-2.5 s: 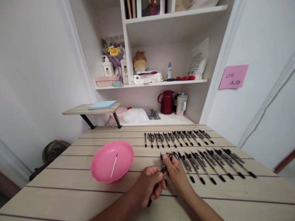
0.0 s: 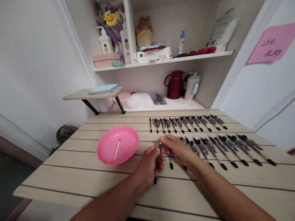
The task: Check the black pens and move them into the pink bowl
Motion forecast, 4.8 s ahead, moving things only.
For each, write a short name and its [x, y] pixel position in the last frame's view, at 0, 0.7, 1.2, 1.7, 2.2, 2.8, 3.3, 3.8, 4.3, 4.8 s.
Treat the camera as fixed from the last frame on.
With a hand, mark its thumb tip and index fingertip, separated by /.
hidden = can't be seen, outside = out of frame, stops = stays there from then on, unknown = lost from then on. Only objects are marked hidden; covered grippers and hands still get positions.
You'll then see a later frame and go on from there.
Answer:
left hand: [161, 148]/[163, 153] [161, 149]/[162, 154] [162, 150]/[164, 154] [159, 147]/[163, 150] [161, 148]/[164, 147] [156, 144]/[158, 142] stops
right hand: [160, 139]/[162, 144] [160, 141]/[161, 145] [166, 135]/[162, 136] [161, 140]/[159, 140] [162, 139]/[160, 141] [165, 138]/[166, 136] [167, 150]/[168, 153] [166, 148]/[169, 151] [166, 136]/[164, 137] [165, 139]/[163, 140]

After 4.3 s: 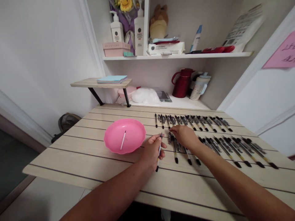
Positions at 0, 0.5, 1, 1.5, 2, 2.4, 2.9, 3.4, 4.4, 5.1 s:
black pen: [159, 152] [159, 153] [159, 153] [159, 152] [161, 152] [160, 148] [162, 146] [162, 146] [167, 147] [168, 146]
left hand: [163, 138]/[164, 136] [163, 138]/[164, 136] [163, 138]/[164, 136] [163, 138]/[164, 136] [164, 142]/[163, 135] [163, 142]/[163, 135] [164, 138]/[163, 133] [164, 138]/[163, 134] [166, 145]/[168, 142] [158, 180]/[161, 176]
right hand: [173, 131]/[170, 133] [171, 134]/[168, 136] [171, 135]/[170, 139] [172, 139]/[175, 142] [175, 148]/[178, 153] [182, 171]/[186, 179] [185, 177]/[187, 185] [186, 177]/[186, 184] [185, 176]/[184, 182] [184, 175]/[184, 181]

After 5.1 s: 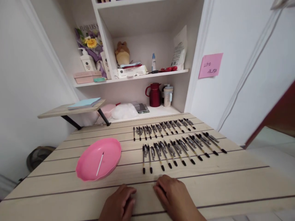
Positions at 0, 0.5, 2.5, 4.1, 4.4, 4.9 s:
black pen: [215, 143] [215, 143] [215, 143] [215, 143] [214, 143] [213, 136]
left hand: [133, 201]/[137, 195] [130, 206]/[135, 202] unknown
right hand: [158, 185]/[159, 192] [157, 188]/[159, 194] [214, 135]/[217, 139] [219, 140]/[220, 141] [220, 144]/[222, 147] [218, 143]/[220, 148]

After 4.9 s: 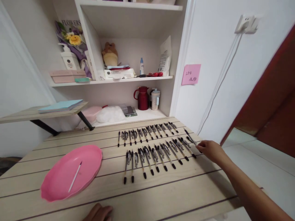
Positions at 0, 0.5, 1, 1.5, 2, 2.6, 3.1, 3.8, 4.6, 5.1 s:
black pen: [193, 140] [146, 175] [147, 167] [145, 166] [145, 166] [145, 167] [145, 167] [146, 167] [146, 165] [146, 164]
clear and black pen cap: [190, 140] [190, 140] [190, 140] [190, 140] [190, 140] [190, 140] [190, 140] [190, 140] [180, 136] [173, 133]
right hand: [197, 147]/[198, 151] [149, 180]/[151, 182] [154, 150]/[155, 146] [148, 154]/[149, 146] [149, 155]/[150, 146] [148, 158]/[147, 155] [149, 158]/[146, 155] [150, 159]/[148, 155] [187, 135]/[188, 136] [174, 135]/[173, 132]

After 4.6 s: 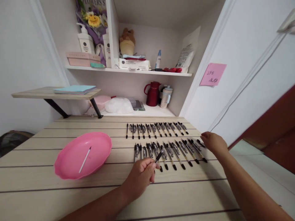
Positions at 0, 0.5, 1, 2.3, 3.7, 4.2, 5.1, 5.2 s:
black pen: [157, 160] [157, 158] [155, 156] [154, 157] [154, 153] [88, 154] [91, 158] [91, 158]
clear and black pen cap: [192, 137] [188, 133] [164, 140] [160, 148] [160, 147] [97, 144] stops
left hand: [155, 163]/[159, 171] [155, 163]/[159, 171] [153, 161]/[157, 167] [154, 164]/[157, 167] [154, 158]/[159, 162] [94, 149]/[93, 154] [158, 170]/[162, 172] [161, 171]/[164, 173]
right hand: [200, 137]/[200, 138] [187, 134]/[186, 131] [165, 141]/[164, 134] [163, 149]/[157, 141] [166, 147]/[162, 140] [164, 146]/[159, 144] [200, 154]/[204, 158] [200, 152]/[204, 157]

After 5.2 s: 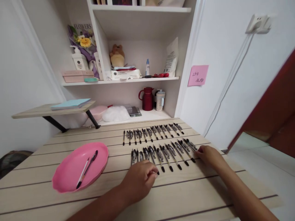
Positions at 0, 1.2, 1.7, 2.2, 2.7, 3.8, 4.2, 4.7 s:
black pen: [193, 149] [156, 163] [160, 167] [160, 168] [159, 169] [160, 169] [159, 169] [159, 172]
left hand: [155, 174]/[159, 176] [157, 166]/[161, 176] [160, 171]/[165, 182] [161, 173]/[167, 183] [160, 173]/[165, 184] [162, 174]/[165, 186] [161, 174]/[164, 184] [161, 172]/[168, 184]
right hand: [196, 152]/[200, 156] [200, 150]/[198, 146] [171, 150]/[171, 148] [167, 156]/[165, 151] [166, 160]/[163, 158] stops

